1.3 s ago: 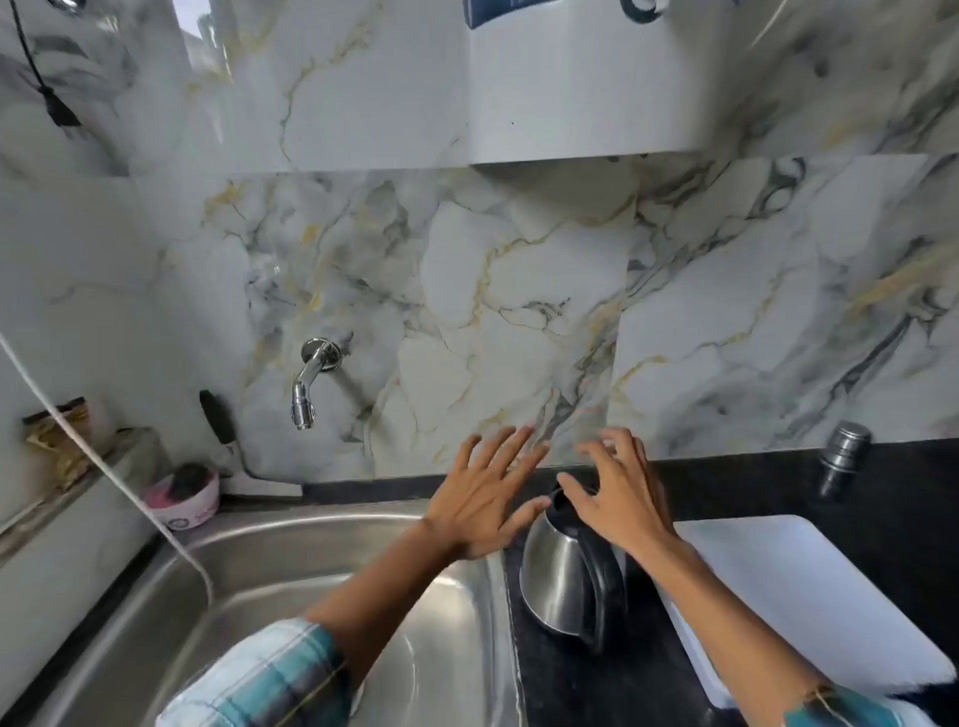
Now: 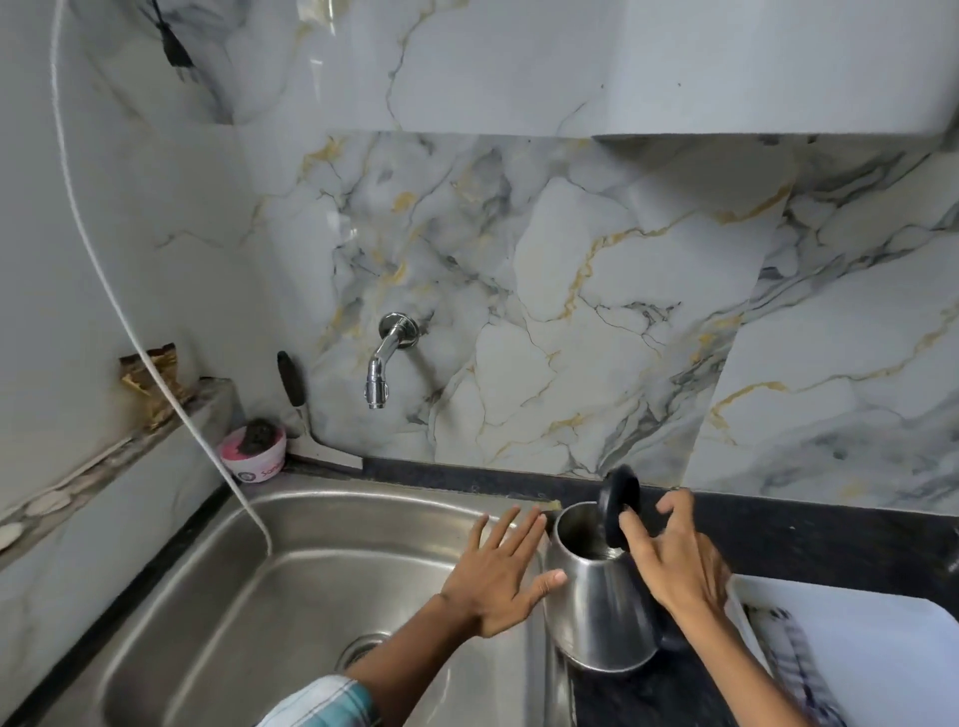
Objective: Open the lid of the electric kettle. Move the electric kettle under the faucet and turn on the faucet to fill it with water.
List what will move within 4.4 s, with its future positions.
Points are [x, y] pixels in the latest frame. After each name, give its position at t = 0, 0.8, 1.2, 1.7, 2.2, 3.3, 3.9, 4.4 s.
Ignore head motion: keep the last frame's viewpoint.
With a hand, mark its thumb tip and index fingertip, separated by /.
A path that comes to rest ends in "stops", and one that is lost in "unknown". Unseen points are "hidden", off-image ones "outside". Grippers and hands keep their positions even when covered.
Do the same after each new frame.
stainless steel electric kettle: [602, 597] [354, 490] [332, 483] [335, 481] [333, 490] [344, 484] stops
black hinged kettle lid: [617, 505] [407, 425] [401, 424] [402, 421] [401, 425] [417, 433] stops
chrome faucet handle: [376, 387] [358, 371] [357, 384] [364, 388] stops
left hand: [543, 558]/[525, 499] [377, 386]/[362, 396] [365, 393]/[367, 397] [363, 379]/[369, 340] [365, 383]/[367, 341] [364, 391]/[379, 392] stops
right hand: [620, 504]/[652, 509] [414, 421]/[436, 432] [401, 418]/[425, 432] [401, 413]/[425, 424] [400, 415]/[424, 427] [412, 422]/[432, 436] stops

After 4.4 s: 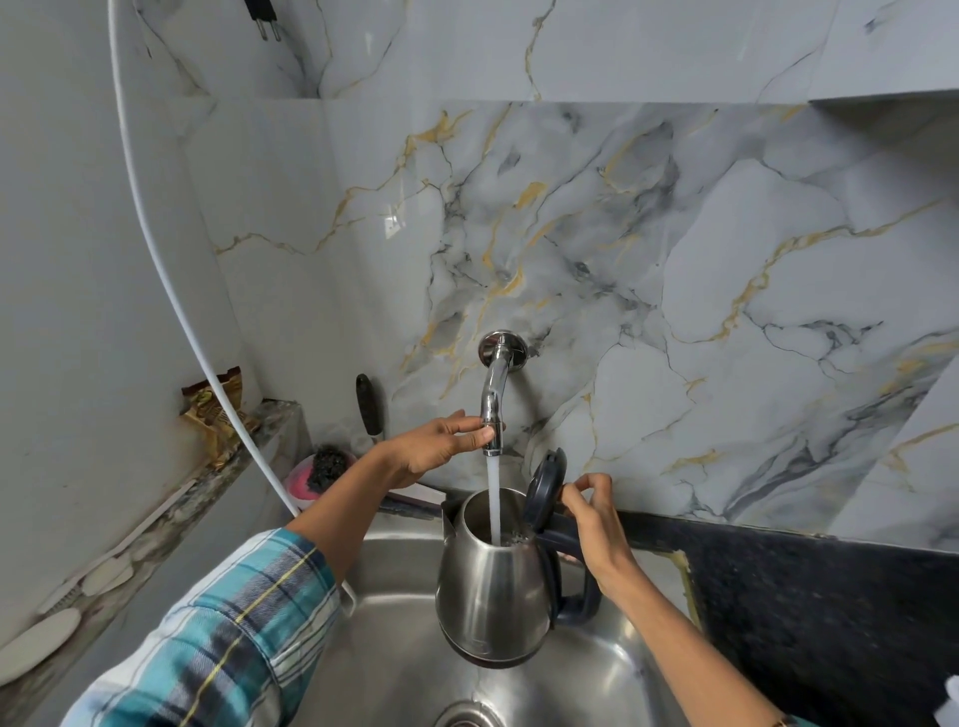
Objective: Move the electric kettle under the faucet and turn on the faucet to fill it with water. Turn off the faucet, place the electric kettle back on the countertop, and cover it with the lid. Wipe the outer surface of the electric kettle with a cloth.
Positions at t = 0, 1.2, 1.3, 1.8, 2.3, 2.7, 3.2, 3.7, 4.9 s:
stainless steel electric kettle: [498, 582] [549, 608] [603, 639] outside outside outside outside outside outside
black hinged kettle lid: [545, 490] [551, 525] [608, 535] [883, 678] [902, 687] stops
checkered cloth: hidden outside outside outside [955, 722] outside [943, 680] [794, 692] [761, 666]
left hand: [498, 438]/[507, 434] [531, 477]/[522, 461] [597, 541]/[591, 511] outside/[852, 650] outside/[887, 662] outside/[927, 661] outside/[925, 650] outside/[907, 643] [914, 686]/[856, 624]
right hand: [557, 487]/[570, 491] [604, 528]/[647, 535] [654, 551]/[702, 566] outside outside outside outside outside outside/[931, 658]

